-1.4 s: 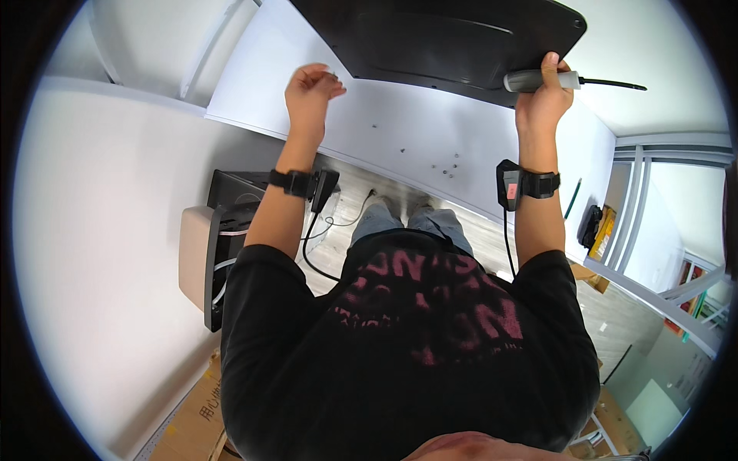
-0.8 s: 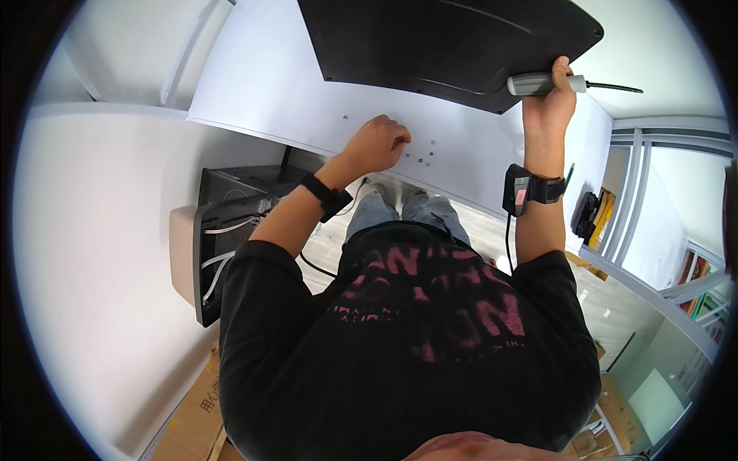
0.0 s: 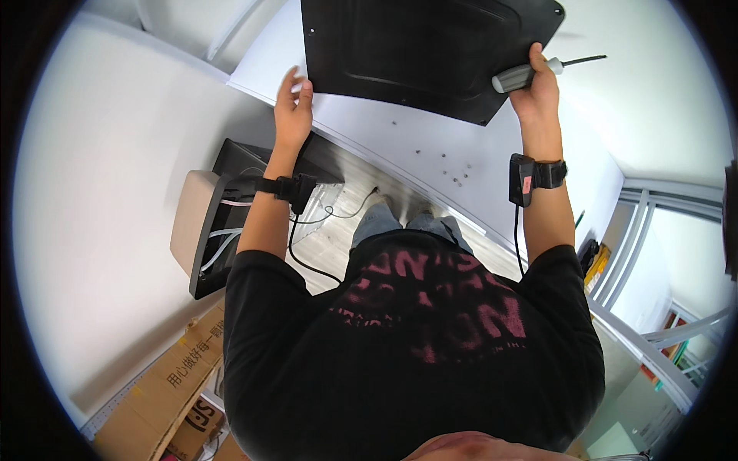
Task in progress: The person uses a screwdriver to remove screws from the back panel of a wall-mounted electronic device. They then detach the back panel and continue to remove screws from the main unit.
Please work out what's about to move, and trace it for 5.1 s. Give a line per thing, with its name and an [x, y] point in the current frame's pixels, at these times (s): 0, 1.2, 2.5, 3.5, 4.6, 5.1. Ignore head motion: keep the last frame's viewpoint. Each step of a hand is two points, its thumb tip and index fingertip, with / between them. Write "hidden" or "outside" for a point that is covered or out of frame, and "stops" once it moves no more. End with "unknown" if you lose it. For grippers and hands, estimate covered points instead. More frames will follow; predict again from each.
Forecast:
black plastic back panel: [424, 52] [326, 63] [310, 75] hidden hidden hidden
gray-handled screwdriver: [549, 69] [431, 38] [370, 87] [344, 220] [335, 201] [336, 199]
left hand: [309, 81]/[302, 72] [293, 120]/[301, 124] [305, 222]/[303, 220] [323, 219]/[328, 215] [306, 184]/[310, 177] [306, 183]/[311, 177]
right hand: [538, 47]/[529, 46] [416, 52]/[416, 41] [358, 113]/[359, 94] [354, 225]/[345, 217] [352, 207]/[340, 200] [352, 206]/[341, 198]

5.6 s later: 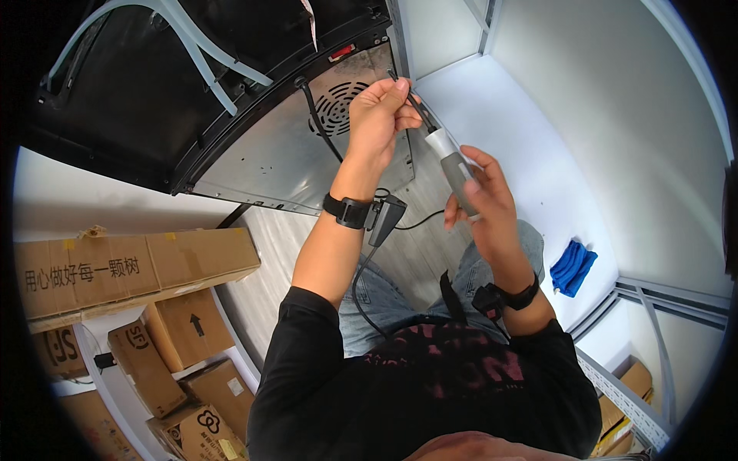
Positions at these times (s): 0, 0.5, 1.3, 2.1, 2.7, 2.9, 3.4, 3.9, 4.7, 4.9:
gray-handled screwdriver: [439, 144] [437, 146] [439, 147] [440, 146] [441, 148] [440, 146] [439, 147] [440, 149] [451, 151] [453, 153]
left hand: [402, 79]/[411, 85] [402, 78]/[412, 78] [402, 79]/[411, 74] [401, 78]/[409, 77] [401, 79]/[409, 75] [399, 79]/[408, 75] [402, 81]/[409, 77] [396, 81]/[408, 76] [384, 73]/[403, 71] [383, 74]/[402, 72]
right hand: [458, 187]/[463, 149] [459, 184]/[460, 152] [469, 177]/[458, 158] [454, 186]/[457, 153] [471, 174]/[453, 153] [473, 171]/[454, 152] [449, 184]/[456, 155] [445, 191]/[455, 155] [453, 192]/[464, 157] [456, 193]/[466, 159]

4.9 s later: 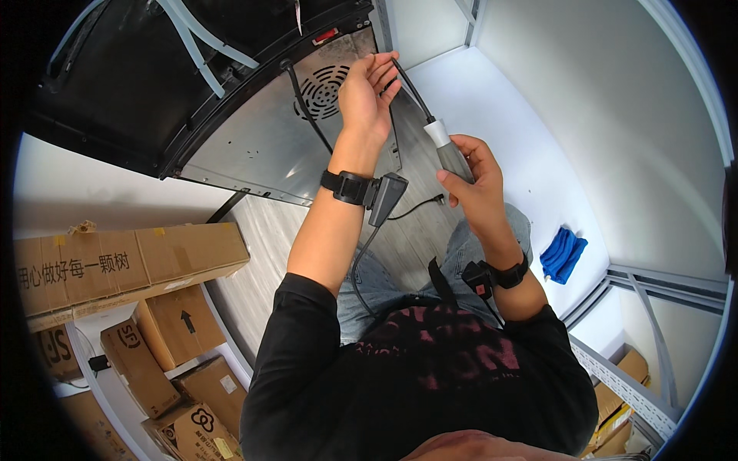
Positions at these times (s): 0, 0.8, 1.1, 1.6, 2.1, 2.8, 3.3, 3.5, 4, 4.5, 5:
gray-handled screwdriver: [437, 134] [437, 132] [425, 132] [422, 130] [424, 129] [425, 128] [425, 127] [422, 129] [418, 130] stops
right hand: [440, 173]/[450, 139] [441, 172]/[451, 139] [439, 164]/[439, 139] [438, 163]/[435, 138] [443, 158]/[437, 136] [447, 156]/[438, 136] [438, 162]/[442, 134] [441, 163]/[429, 139] [433, 161]/[427, 136] [415, 168]/[416, 138] [419, 171]/[424, 133]

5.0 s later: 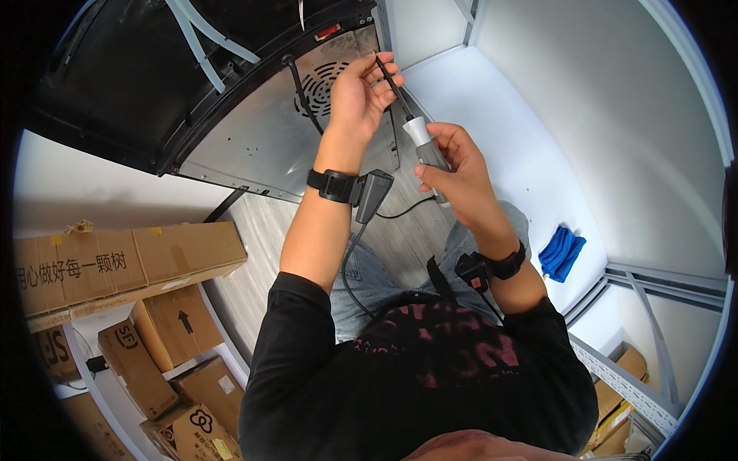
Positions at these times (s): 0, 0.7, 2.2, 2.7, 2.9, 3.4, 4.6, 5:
gray-handled screwdriver: [416, 130] [509, 160] [525, 177] [449, 140] [433, 144] [423, 139] stops
small metal screw: [376, 55] [465, 121] hidden hidden hidden hidden hidden [529, 190]
left hand: [369, 58]/[390, 56] [456, 118]/[461, 119] [473, 182]/[474, 178] [402, 98]/[417, 94] [389, 93]/[403, 88] [383, 85]/[397, 81] [390, 84]/[399, 86] [394, 84]/[400, 89]
right hand: [420, 168]/[424, 129] [527, 176]/[521, 163] [535, 193]/[530, 183] [476, 158]/[462, 145] [463, 163]/[446, 149] [452, 164]/[437, 147] [454, 164]/[436, 148] [437, 170]/[447, 144]

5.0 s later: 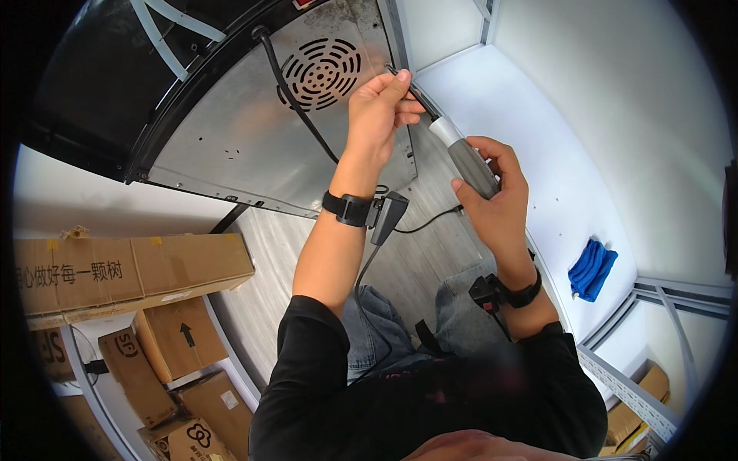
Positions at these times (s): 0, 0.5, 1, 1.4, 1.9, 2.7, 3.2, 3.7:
gray-handled screwdriver: [445, 131] [438, 137] [435, 140] [431, 143] [431, 146] [479, 160] [551, 231] [551, 257]
small metal screw: [387, 66] [389, 65] [391, 67] [391, 67] [387, 67] [422, 94] [528, 183] [533, 205]
left hand: [403, 72]/[412, 79] [401, 72]/[411, 79] [401, 74]/[411, 80] [399, 74]/[408, 76] [401, 77]/[408, 71] [412, 85]/[429, 91] [527, 176]/[527, 183] [524, 206]/[522, 206]
right hand: [460, 177]/[471, 144] [457, 181]/[463, 145] [457, 175]/[451, 147] [459, 176]/[444, 150] [461, 172]/[441, 154] [513, 179]/[493, 164] [570, 245]/[556, 236] [563, 269]/[555, 262]

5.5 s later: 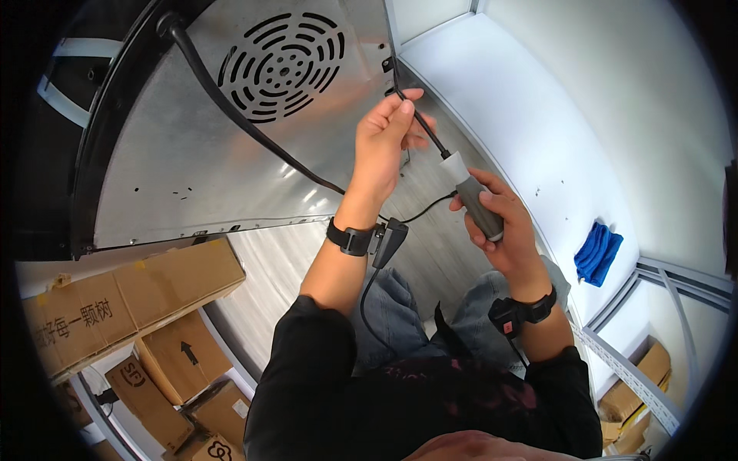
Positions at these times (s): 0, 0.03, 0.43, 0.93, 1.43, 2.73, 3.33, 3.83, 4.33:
right hand: [485, 193]/[466, 171] [486, 193]/[466, 171] [481, 188]/[458, 171] [491, 183]/[459, 170] [491, 186]/[460, 170] [463, 198]/[463, 163] [468, 204]/[458, 169] [469, 198]/[454, 176] [485, 185]/[471, 167]

